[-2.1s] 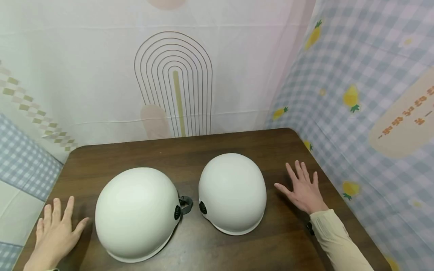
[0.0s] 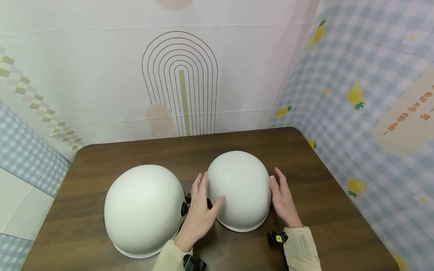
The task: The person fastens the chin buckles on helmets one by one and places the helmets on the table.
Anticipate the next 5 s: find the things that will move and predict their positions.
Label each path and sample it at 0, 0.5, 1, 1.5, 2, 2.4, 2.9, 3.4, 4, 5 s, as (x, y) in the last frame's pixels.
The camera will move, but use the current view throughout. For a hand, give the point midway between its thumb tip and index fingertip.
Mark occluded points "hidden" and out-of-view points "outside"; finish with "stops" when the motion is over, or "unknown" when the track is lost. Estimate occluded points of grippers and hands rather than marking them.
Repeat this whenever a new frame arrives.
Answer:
white helmet with chin strap: (239, 191) (239, 191) (239, 191) (239, 191) (239, 191) (238, 191) (238, 190) (240, 189) (243, 189) (247, 188)

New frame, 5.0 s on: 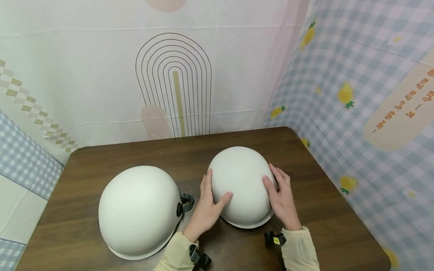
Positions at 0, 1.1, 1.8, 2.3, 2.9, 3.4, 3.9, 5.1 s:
white helmet with chin strap: (241, 187) (246, 185) (247, 185) (248, 185) (250, 185) (251, 184) stops
right hand: (268, 171) (271, 170) (273, 170) (276, 170) stops

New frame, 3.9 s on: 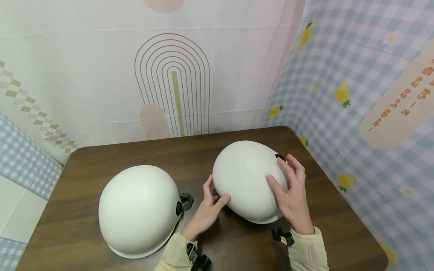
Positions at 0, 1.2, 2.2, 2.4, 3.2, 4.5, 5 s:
left hand: (222, 183) (222, 183) (223, 179) (223, 179) (223, 178) (226, 178) (228, 176)

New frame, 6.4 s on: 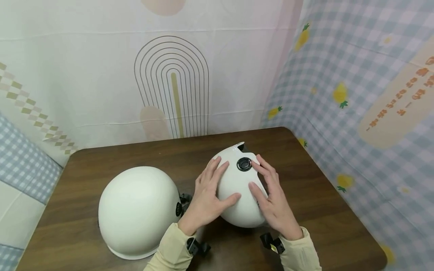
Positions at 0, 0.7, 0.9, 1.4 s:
left hand: (236, 178) (236, 179) (239, 177) (230, 171)

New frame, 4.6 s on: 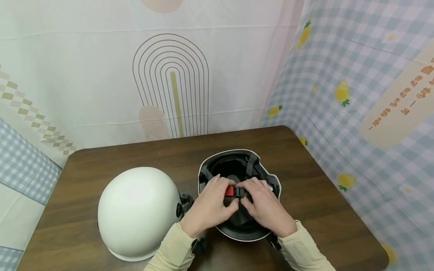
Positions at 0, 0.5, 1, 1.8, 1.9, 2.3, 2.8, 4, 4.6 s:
left hand: (237, 192) (238, 194) (233, 193) (234, 198) (233, 199) (226, 198) (222, 188) (225, 193) (225, 194)
right hand: (240, 192) (237, 191) (239, 194) (240, 195) (240, 195) (254, 186) (275, 167) (239, 187) (233, 190)

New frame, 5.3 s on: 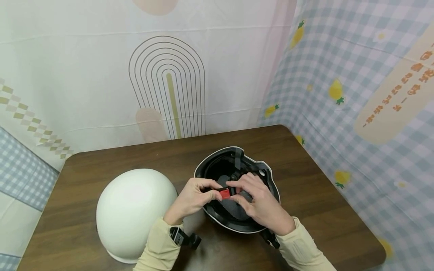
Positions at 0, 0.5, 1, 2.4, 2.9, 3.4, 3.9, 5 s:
left hand: (225, 194) (225, 189) (229, 191) (197, 180) (197, 180) (200, 182) stops
right hand: (229, 192) (233, 186) (233, 199) (217, 225) (217, 218) (217, 213) (217, 210) (226, 198)

